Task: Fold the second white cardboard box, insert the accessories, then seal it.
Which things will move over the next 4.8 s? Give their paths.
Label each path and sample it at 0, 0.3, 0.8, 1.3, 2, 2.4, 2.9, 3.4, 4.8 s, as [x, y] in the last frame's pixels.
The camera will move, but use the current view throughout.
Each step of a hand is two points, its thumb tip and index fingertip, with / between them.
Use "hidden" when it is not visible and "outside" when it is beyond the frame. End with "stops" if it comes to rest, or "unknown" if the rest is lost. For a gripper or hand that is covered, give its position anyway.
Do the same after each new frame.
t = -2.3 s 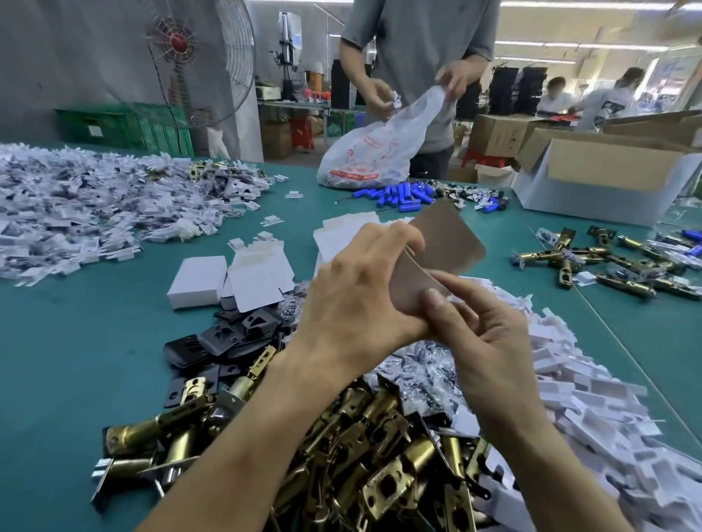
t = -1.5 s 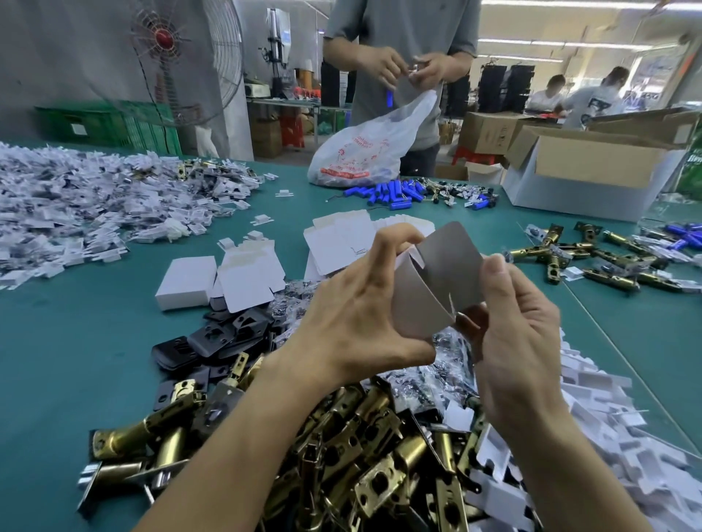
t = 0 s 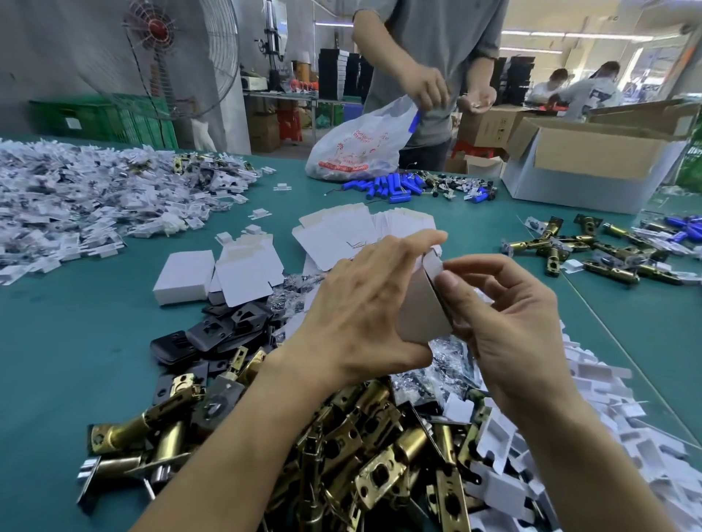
white cardboard box: [421, 302] [422, 302] [426, 303] [411, 282] [408, 277] [400, 278] [418, 275] [422, 281] [417, 311]
flat white box blanks: hidden hidden hidden hidden hidden hidden hidden [236, 312] [265, 306]
left hand: [422, 347]/[439, 234] [428, 346]/[443, 235] [431, 351]/[444, 243] [449, 319]/[420, 214] [453, 300]/[415, 226] [443, 303]/[402, 238] [449, 329]/[422, 203] [455, 336]/[431, 224] [309, 281]/[279, 268]
right hand: [441, 279]/[442, 272] [448, 288]/[445, 278] [450, 298]/[452, 283] [440, 287]/[425, 257] [444, 286]/[436, 259] [424, 293]/[423, 266] [445, 274]/[441, 250] [426, 299]/[423, 256] [483, 274]/[463, 268]

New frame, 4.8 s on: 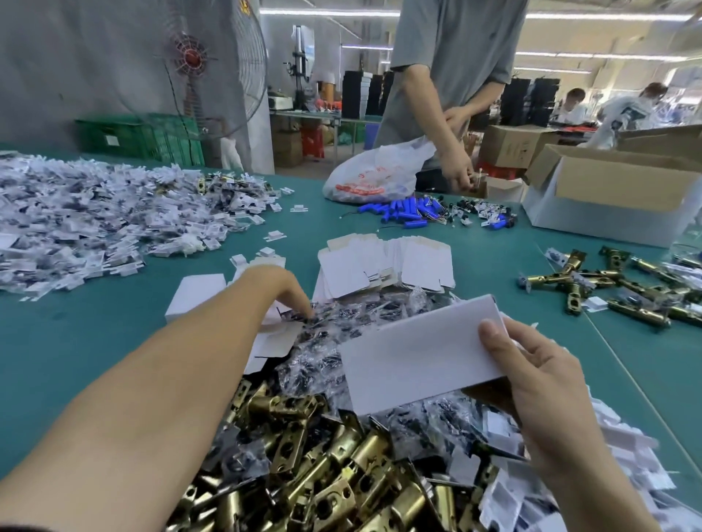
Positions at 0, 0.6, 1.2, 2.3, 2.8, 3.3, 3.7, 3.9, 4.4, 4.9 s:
white cardboard box: [422, 356] [421, 359] [416, 371] [408, 383] [427, 383] [424, 386] [488, 414] [399, 348] stops
flat white box blanks: [272, 335] [230, 351] [329, 256] [368, 274] [354, 274] [351, 273] [343, 268] [343, 265] [337, 263] [329, 263]
left hand: [317, 311]/[289, 294] [258, 361]/[262, 329] [300, 217]/[295, 231] [370, 266]/[335, 242] [352, 267]/[317, 259] [343, 267]/[341, 270] [370, 299]/[349, 271] [367, 298]/[350, 271] [319, 305]/[341, 285] [278, 434]/[292, 402]
right hand: [491, 328]/[471, 316] [486, 331]/[466, 327] [482, 338]/[461, 332] [471, 340]/[446, 339] [484, 339]/[460, 348] [467, 325]/[461, 309] [410, 312]/[419, 328] [379, 308]/[372, 276] [371, 290]/[359, 283] [372, 290]/[362, 284]

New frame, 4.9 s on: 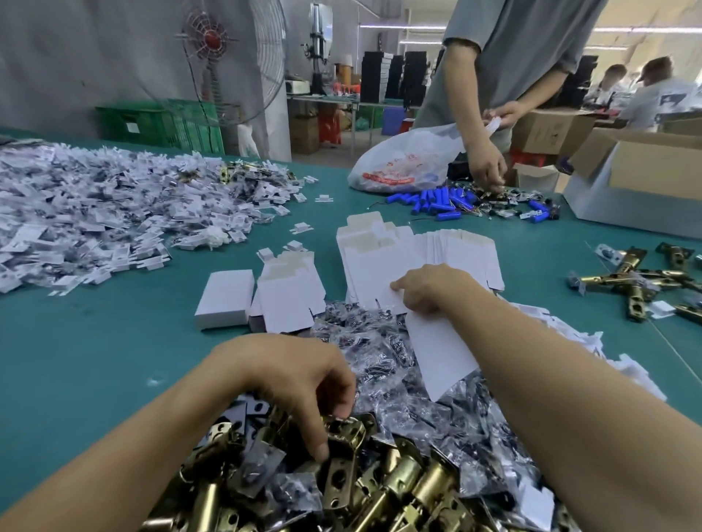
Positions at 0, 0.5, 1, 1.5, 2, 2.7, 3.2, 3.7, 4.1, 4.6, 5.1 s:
white cardboard box: [441, 353] [441, 353] [441, 353] [473, 332] [455, 361] [496, 258] [438, 300] [461, 316] [434, 268] [359, 225] [354, 211]
flat white box blanks: [378, 267] [389, 264] [399, 269] stops
brass door latch: [336, 430] [380, 200] [404, 252] [413, 261] stops
brass door latch: [338, 483] [338, 483] [338, 483] [338, 483] [338, 483] [338, 483] [338, 483] [338, 483] [338, 483] [333, 464] [470, 316]
left hand: [324, 457]/[337, 420] [382, 209]/[379, 204] [373, 256]/[393, 237] [458, 236]/[459, 269] [524, 327]/[529, 259] [495, 275]/[437, 266] [488, 323]/[482, 291] [489, 314]/[481, 287] [459, 289]/[439, 267] [382, 226]/[359, 223] [386, 225]/[365, 224]
right hand: [413, 291]/[399, 283] [414, 293]/[398, 284] [417, 283]/[400, 273] [532, 256]/[517, 267] [521, 291]/[528, 312] [513, 327]/[585, 295] [481, 332]/[484, 294] [500, 333]/[535, 267] [494, 326]/[520, 278] [349, 447]/[313, 438] [462, 317]/[455, 314]

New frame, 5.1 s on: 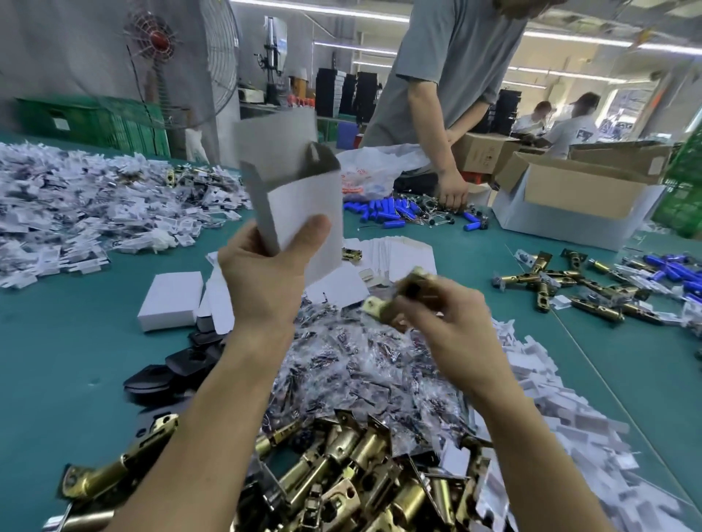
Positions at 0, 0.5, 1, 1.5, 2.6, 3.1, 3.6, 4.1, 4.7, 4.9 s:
white cardboard box: [298, 208] [396, 309] [406, 312] [409, 301] [346, 241] [381, 262] [417, 289] [402, 254] [411, 273] [415, 273]
brass door latch: [397, 298] [492, 266] [447, 273] [449, 269] hidden hidden hidden [421, 261] hidden hidden
white plastic strike insert: hidden hidden hidden hidden [472, 364] [486, 341] [503, 270] [539, 252] [489, 239] [487, 243]
left hand: [327, 221]/[308, 220] [400, 347]/[391, 317] [403, 361]/[406, 316] [409, 348]/[414, 310] [377, 255]/[374, 247] [398, 315]/[391, 281] [417, 344]/[417, 304] [420, 305]/[427, 266] [416, 309]/[400, 316] [417, 313]/[398, 318]
right hand: [393, 302]/[387, 299] [484, 264]/[542, 207] [429, 286]/[459, 247] [445, 272]/[471, 263] [465, 381]/[461, 354] [480, 332]/[470, 311] [497, 287]/[517, 214] [545, 238]/[560, 201] [527, 230]/[537, 216] [497, 243]/[498, 228]

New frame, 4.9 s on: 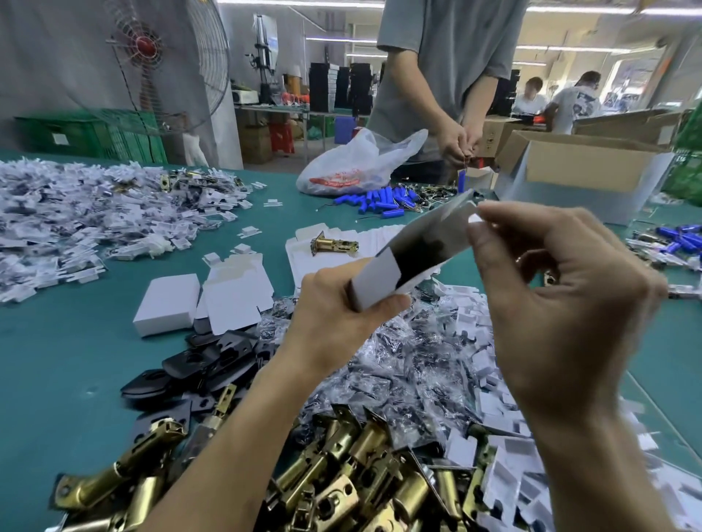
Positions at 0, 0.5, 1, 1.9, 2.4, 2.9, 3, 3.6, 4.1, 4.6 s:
white cardboard box: [406, 258] [404, 273] [404, 271] [288, 218] [251, 203] [257, 199] [281, 204] [395, 267] [370, 248] [348, 240]
black strike plate: hidden hidden hidden hidden hidden [307, 320] [363, 290] [415, 241] [378, 241] hidden
left hand: [411, 299]/[389, 306] [405, 312]/[395, 307] [404, 326]/[398, 306] [318, 241]/[297, 229] [285, 219]/[272, 216] [295, 221]/[281, 212] [316, 236]/[301, 221] [401, 307]/[393, 271] [398, 296]/[385, 261] [378, 276]/[361, 248]
right hand: [484, 216]/[484, 200] [445, 258]/[423, 255] [433, 274]/[459, 224] [340, 317]/[334, 298] [228, 351]/[227, 345] [315, 295]/[304, 294] [367, 277]/[357, 269] [443, 218]/[436, 203] [391, 234]/[368, 228] [451, 236]/[438, 225]

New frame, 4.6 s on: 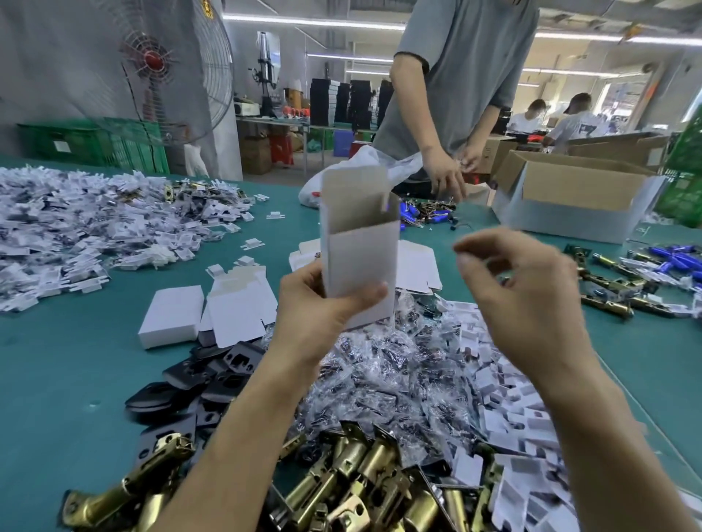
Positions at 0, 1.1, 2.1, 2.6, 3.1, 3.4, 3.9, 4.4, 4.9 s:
white cardboard box: [360, 258] [389, 298] [393, 309] [397, 311] [399, 311] [401, 314] [398, 313] [394, 312] [403, 309]
small clear bag of screws: hidden [406, 248] [390, 272] [398, 272] [406, 272] [410, 261] [404, 275] hidden hidden
left hand: [389, 294]/[371, 266] [404, 326]/[401, 299] [410, 343]/[405, 314] [410, 338]/[409, 311] [411, 346]/[409, 315] [409, 347]/[410, 314] [411, 347]/[410, 316] [412, 350]/[408, 323] [415, 347]/[418, 315]
right hand: [459, 256]/[447, 245] [404, 246]/[426, 232] [385, 277]/[382, 282] [393, 308]/[385, 266] [409, 288]/[408, 291] [426, 274]/[420, 270] [416, 285]/[400, 269] [404, 307]/[386, 310] [437, 316]/[435, 271]

